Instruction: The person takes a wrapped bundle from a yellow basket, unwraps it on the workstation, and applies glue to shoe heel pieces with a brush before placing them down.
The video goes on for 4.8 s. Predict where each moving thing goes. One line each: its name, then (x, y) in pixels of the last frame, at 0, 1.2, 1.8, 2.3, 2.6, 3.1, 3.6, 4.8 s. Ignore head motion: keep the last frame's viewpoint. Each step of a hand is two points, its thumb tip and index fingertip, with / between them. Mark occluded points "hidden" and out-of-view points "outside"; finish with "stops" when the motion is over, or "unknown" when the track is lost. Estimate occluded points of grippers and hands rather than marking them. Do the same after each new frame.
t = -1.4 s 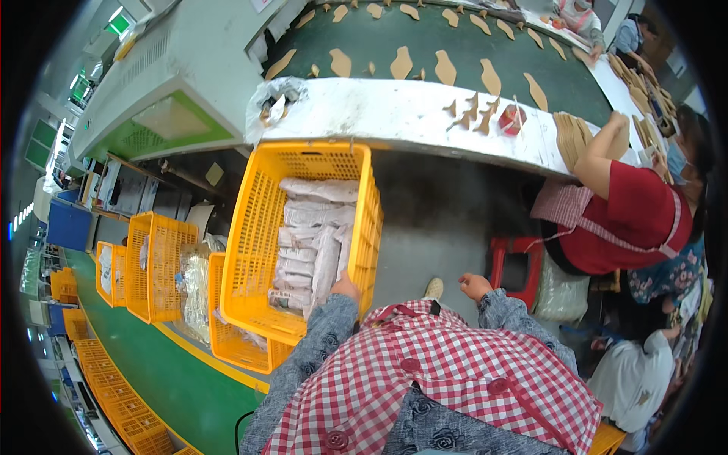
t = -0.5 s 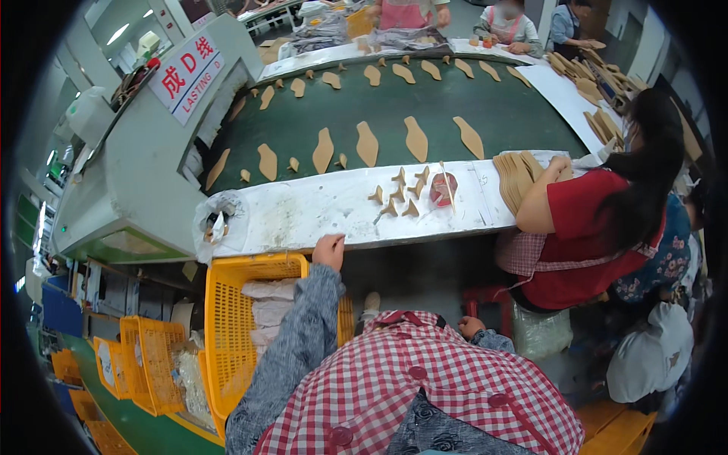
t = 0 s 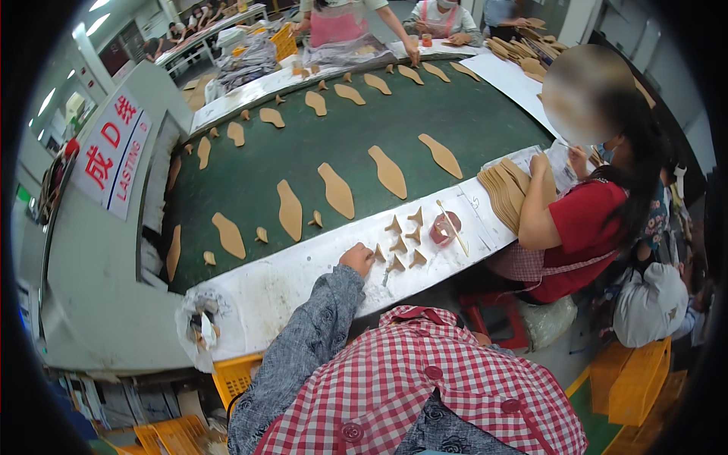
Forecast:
tan shoe heel piece: (378, 254) (340, 207) stops
tan shoe heel piece: (394, 225) (419, 224) (412, 180) (399, 183) stops
left hand: (373, 261)/(371, 254) (411, 228)/(410, 224) (409, 184)/(405, 181) (399, 174)/(398, 173) (370, 159)/(367, 155) (314, 383)/(310, 381) (336, 441)/(334, 444) (356, 446)/(356, 447)
right hand: (464, 340)/(465, 337) (479, 357)/(482, 356) (444, 370)/(446, 370) (455, 369)/(459, 368) (455, 339)/(457, 336) (454, 307)/(452, 304) (367, 362)/(360, 362) (331, 393)/(328, 392)

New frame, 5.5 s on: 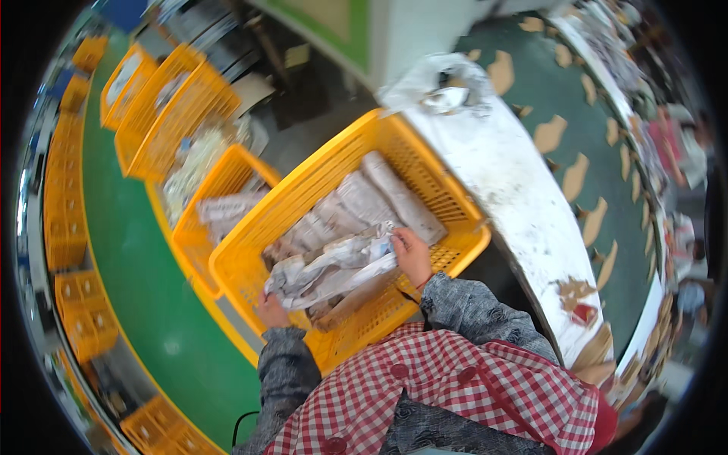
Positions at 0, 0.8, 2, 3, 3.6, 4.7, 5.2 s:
newspaper-wrapped bundle: (336, 271) (523, 213) (527, 227) (531, 207) (549, 216) (545, 212) (545, 212)
tan shoe heel piece: hidden hidden hidden (546, 235) hidden (535, 239) (531, 244)
left hand: (270, 293)/(269, 286) (475, 149)/(468, 136) (517, 206)/(530, 192) (518, 124)/(519, 118) (542, 237)/(543, 236) (534, 234)/(530, 233) (528, 242)/(529, 237)
right hand: (395, 238)/(396, 233) (569, 250)/(573, 246) (520, 272)/(523, 261) (541, 261)/(547, 250) (525, 281)/(527, 271) (576, 339)/(589, 330) (572, 331)/(580, 323)

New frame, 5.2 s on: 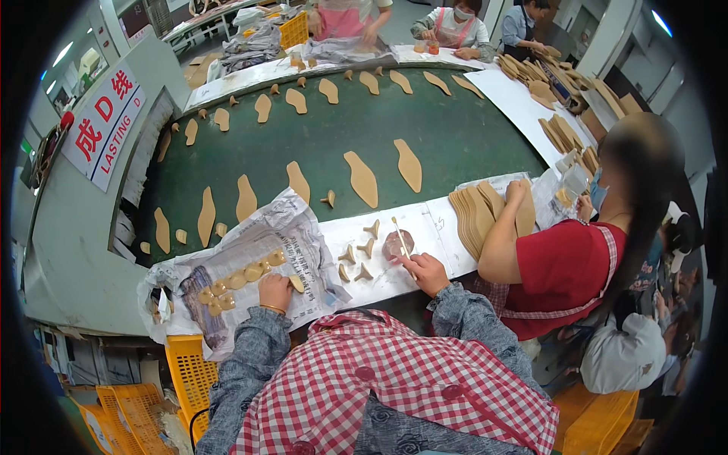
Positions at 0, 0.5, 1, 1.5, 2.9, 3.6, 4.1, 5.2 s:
wooden glue brush: (404, 245) (429, 239) (419, 245) (436, 244) (428, 240) (444, 233) (427, 234) (433, 249)
tan shoe heel piece: (296, 283) (300, 256) (317, 262) (318, 265) (336, 269) (267, 217) (277, 172) (319, 262)
left hand: (292, 286)/(287, 284) (306, 265)/(304, 255) (320, 273)/(320, 257) (321, 275)/(321, 260) (334, 275)/(333, 265) (261, 223)/(257, 213) (267, 188)/(265, 175) (326, 270)/(324, 257)
right hand: (411, 267)/(402, 257) (437, 241)/(433, 235) (416, 245)/(418, 243) (446, 239)/(443, 242) (451, 251)/(444, 246) (461, 238)/(454, 237) (444, 235)/(441, 237) (444, 250)/(439, 247)

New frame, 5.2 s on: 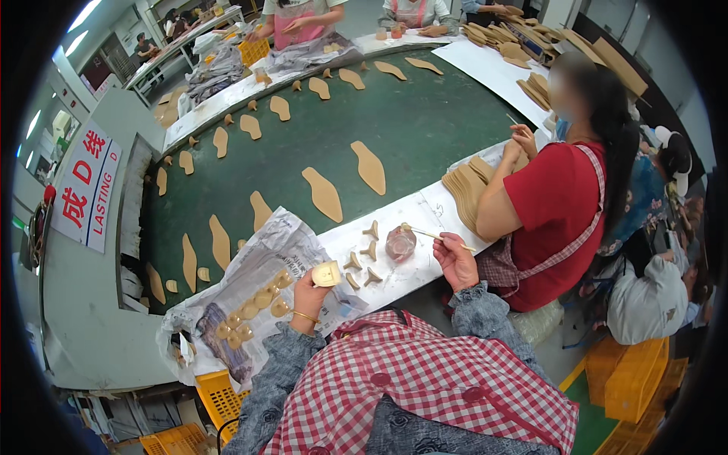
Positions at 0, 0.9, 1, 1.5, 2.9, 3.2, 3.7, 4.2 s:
wooden glue brush: (437, 238) (409, 269) (407, 271) (407, 276) (402, 294) (400, 294) (401, 290) (415, 275)
tan shoe heel piece: (325, 274) (343, 272) (343, 273) (340, 276) (343, 279) (340, 280) (334, 277) (332, 272)
left hand: (334, 281)/(329, 268) (350, 280)/(346, 264) (350, 280)/(346, 264) (351, 282)/(345, 267) (345, 284)/(343, 270) (339, 283)/(339, 270) stops
right hand: (449, 237)/(443, 234) (410, 267)/(404, 264) (406, 269)/(401, 267) (397, 274)/(396, 273) (381, 283)/(380, 280) (379, 287)/(379, 282) (383, 286)/(383, 282) (397, 270)/(397, 267)

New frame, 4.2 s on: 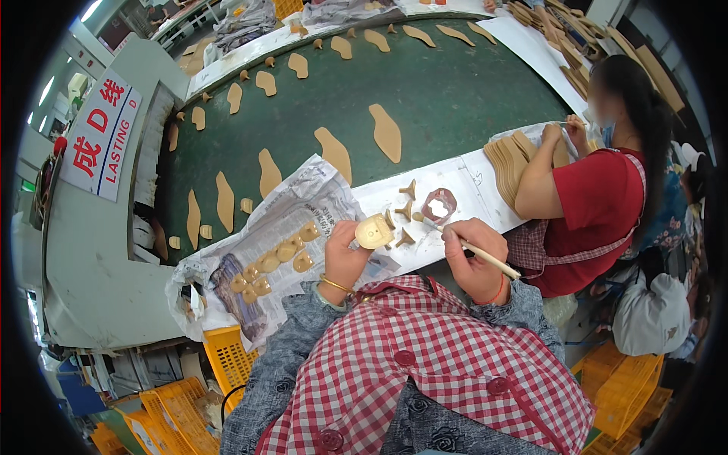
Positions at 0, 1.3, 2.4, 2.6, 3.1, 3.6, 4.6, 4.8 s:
wooden glue brush: (466, 245) (507, 216) (491, 196) (495, 202) (491, 201) (490, 202) (474, 247) (476, 256)
tan shoe heel piece: (374, 231) (371, 156) (353, 169) stops
tan shoe heel piece: (303, 263) hidden (301, 263) (308, 259) (306, 239) (358, 212) (396, 243) (392, 242)
left hand: (373, 240)/(372, 228) (360, 164)/(359, 162) (300, 268)/(300, 261) (303, 256)/(305, 250) (298, 250)/(292, 251) (359, 226)/(367, 221) (396, 250)/(394, 234) (393, 250)/(392, 234)
right hand: (447, 237)/(448, 234) (517, 209)/(504, 212) (502, 188)/(487, 190) (500, 193)/(488, 195) (498, 194)/(489, 199) (497, 197)/(490, 197) (461, 241)/(455, 238) (459, 248)/(454, 249)

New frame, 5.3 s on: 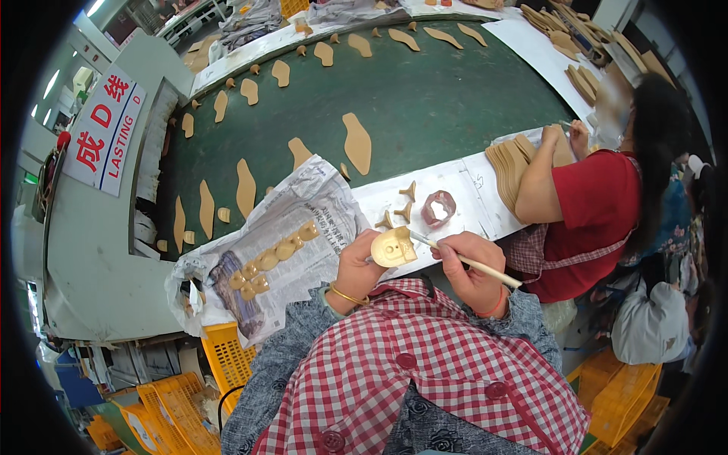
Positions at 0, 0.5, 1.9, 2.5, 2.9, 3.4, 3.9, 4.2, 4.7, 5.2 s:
wooden glue brush: (464, 259) (461, 267) (485, 255) (510, 238) (522, 249) (504, 251) (478, 219) (482, 220) (488, 221) (473, 212)
tan shoe heel piece: (392, 247) (393, 246) (409, 239) (377, 144) (378, 147) (370, 152) stops
tan shoe heel piece: (296, 240) (296, 240) (296, 240) (296, 240) (296, 240) (296, 240) (296, 240) (296, 237) (285, 227) (366, 223)
left hand: (397, 259)/(396, 242) (390, 252)/(392, 237) (404, 248)/(405, 235) (369, 150)/(370, 146) (369, 153)/(370, 148) (353, 125)/(351, 122) (278, 234)/(278, 232) (295, 239)/(295, 237) (282, 226)/(285, 231) (360, 235)/(370, 222)
right hand: (448, 247)/(444, 245) (444, 255)/(442, 254) (462, 239)/(463, 233) (506, 233)/(504, 226) (516, 240)/(515, 234) (491, 228)/(486, 219) (480, 212)/(473, 203) unknown

